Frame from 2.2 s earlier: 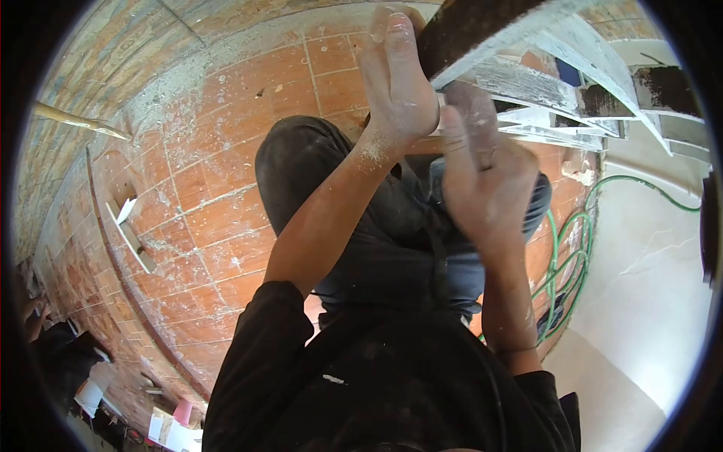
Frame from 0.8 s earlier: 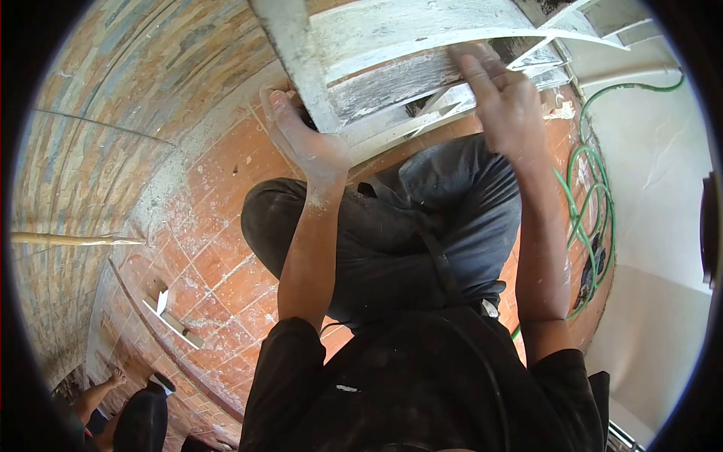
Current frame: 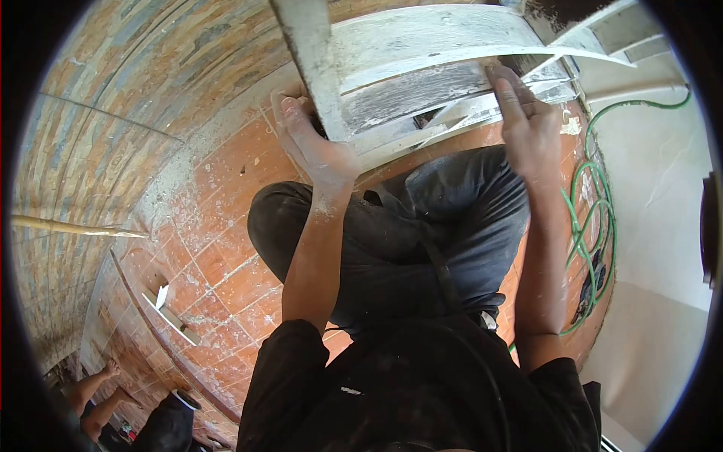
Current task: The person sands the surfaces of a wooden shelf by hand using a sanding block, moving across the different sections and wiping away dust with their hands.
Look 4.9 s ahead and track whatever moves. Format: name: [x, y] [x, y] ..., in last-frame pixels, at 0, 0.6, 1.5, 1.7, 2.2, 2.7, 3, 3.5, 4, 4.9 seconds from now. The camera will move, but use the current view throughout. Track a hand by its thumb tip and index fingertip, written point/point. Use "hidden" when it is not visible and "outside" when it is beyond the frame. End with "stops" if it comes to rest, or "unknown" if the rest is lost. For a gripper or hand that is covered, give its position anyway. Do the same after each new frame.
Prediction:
folded brown sandpaper: [499, 77] [363, 133] [432, 180] [397, 185] [287, 199] [262, 194] [248, 207] [228, 150] [199, 173] [187, 187]
white-painted wooden shelf: [491, 66] [480, 66] [388, 60] [319, 73] [215, 134] [162, 177] [168, 171] [196, 137] [199, 134] [237, 108]
left hand: [276, 107]/[305, 91] [285, 105]/[318, 97] [204, 135]/[223, 121] [165, 160]/[176, 145] [149, 230]/[116, 241] [107, 255]/[125, 219] [112, 250]/[123, 222] [129, 235]/[121, 227] [140, 228]/[116, 234] [158, 216]/[120, 224]
right hand: [490, 77]/[478, 75] [367, 141]/[362, 138] [420, 185]/[407, 162] [386, 195]/[378, 194] [277, 211]/[288, 213] [254, 206]/[246, 173] [241, 211]/[226, 182] [237, 164]/[220, 142] [225, 192]/[192, 173] [230, 201]/[192, 199]

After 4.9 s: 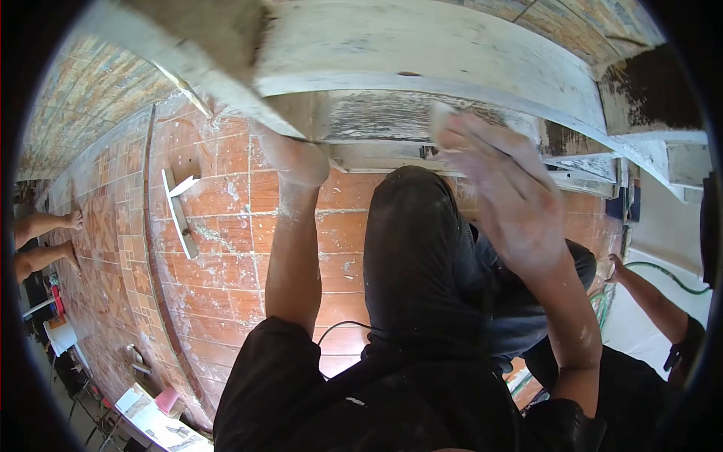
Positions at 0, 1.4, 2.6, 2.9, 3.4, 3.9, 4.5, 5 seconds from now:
folded brown sandpaper: [447, 124] [528, 129] [559, 262] [517, 214] [562, 230] [627, 206] [644, 138] [622, 122]
white-painted wooden shelf: [531, 113] [550, 107] [603, 139] [606, 142] [611, 127] [691, 195] [704, 200] [705, 220]
left hand: [317, 106]/[261, 74] [303, 82]/[304, 50] [462, 78]/[473, 72] [457, 81]/[480, 79] [432, 60]/[433, 29] unknown
right hand: [482, 179]/[459, 144] [527, 176]/[526, 150] [554, 264]/[556, 247] [523, 231]/[524, 218] [557, 232]/[559, 217] [622, 239]/[632, 224] [621, 167]/[630, 138] [617, 175]/[617, 145]

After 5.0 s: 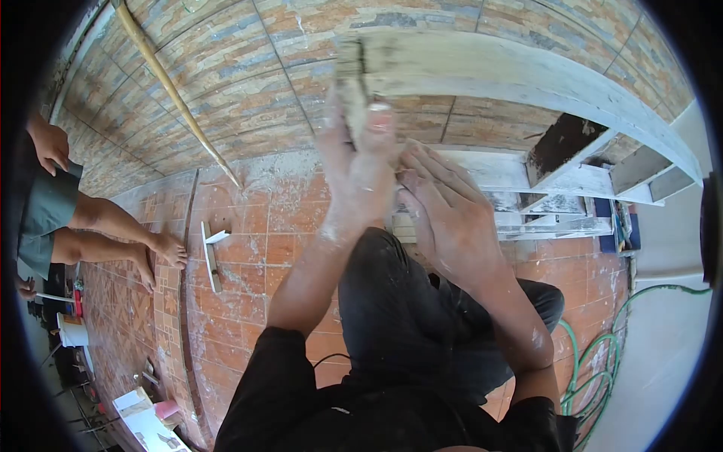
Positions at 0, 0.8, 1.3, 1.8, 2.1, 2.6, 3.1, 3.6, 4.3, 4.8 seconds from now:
folded brown sandpaper: [409, 158] [405, 169] [460, 170] [499, 168] [494, 164] [492, 158] [432, 143] [418, 157] [422, 156] [444, 174]
white-painted wooden shelf: [522, 179] [529, 185] [534, 195] [545, 202] [553, 210] [537, 191] [531, 185] [514, 183] [513, 188] [522, 202]
left hand: [370, 107]/[381, 97] [344, 92]/[380, 96] [365, 107]/[391, 110] [362, 114]/[399, 105] [320, 45]/[379, 21] [387, 46]/[409, 43] [401, 51]/[408, 41] [416, 28]/[419, 25] [439, 47]/[432, 34] [440, 45]/[443, 44]
right hand: [414, 192]/[411, 174] [417, 205]/[413, 184] [470, 209]/[472, 187] [484, 193]/[489, 176] [489, 187]/[497, 169] [487, 189]/[487, 179] [425, 179]/[430, 163] [423, 188]/[423, 172] [439, 179]/[432, 162] [460, 197]/[451, 184]

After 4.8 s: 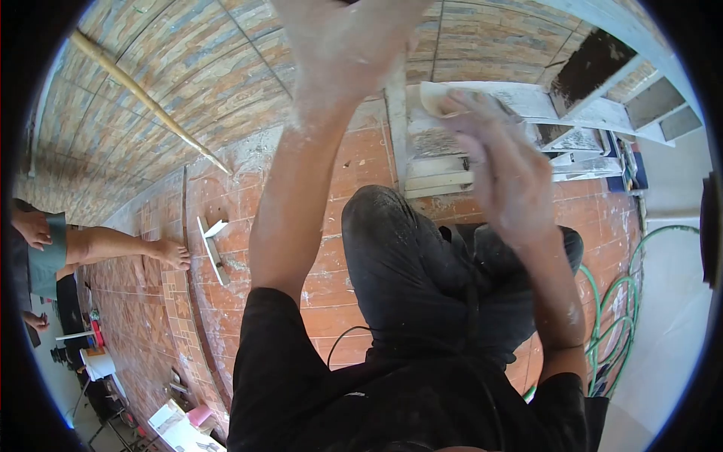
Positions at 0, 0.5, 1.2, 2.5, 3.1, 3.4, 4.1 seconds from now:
folded brown sandpaper: [441, 102] [495, 71] [435, 95] [559, 180] [579, 164] [517, 61] [508, 55]
white-painted wooden shelf: [542, 113] [549, 110] [545, 92] [535, 71] [540, 58] [553, 75] [573, 81]
right hand: [464, 126]/[451, 111] [499, 94]/[499, 80] [442, 117]/[437, 102] [572, 187]/[557, 167] [586, 175]/[587, 141] [514, 87]/[515, 65] [476, 94]/[478, 76]

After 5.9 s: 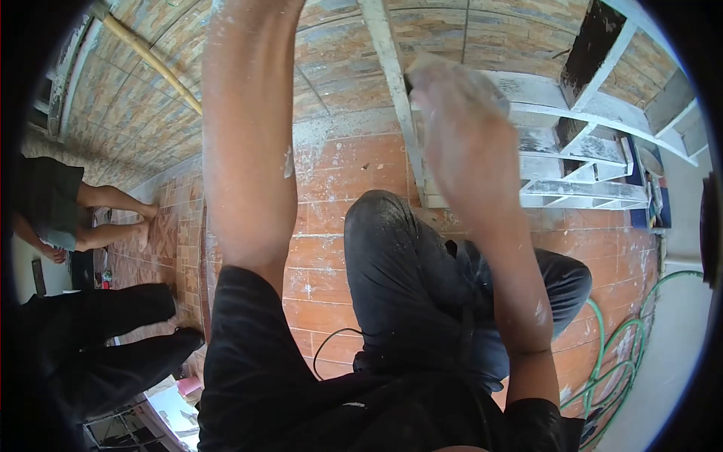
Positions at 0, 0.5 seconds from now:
left hand: [540, 5]/outside outside
right hand: [430, 106]/[420, 90] [449, 116]/[435, 77]

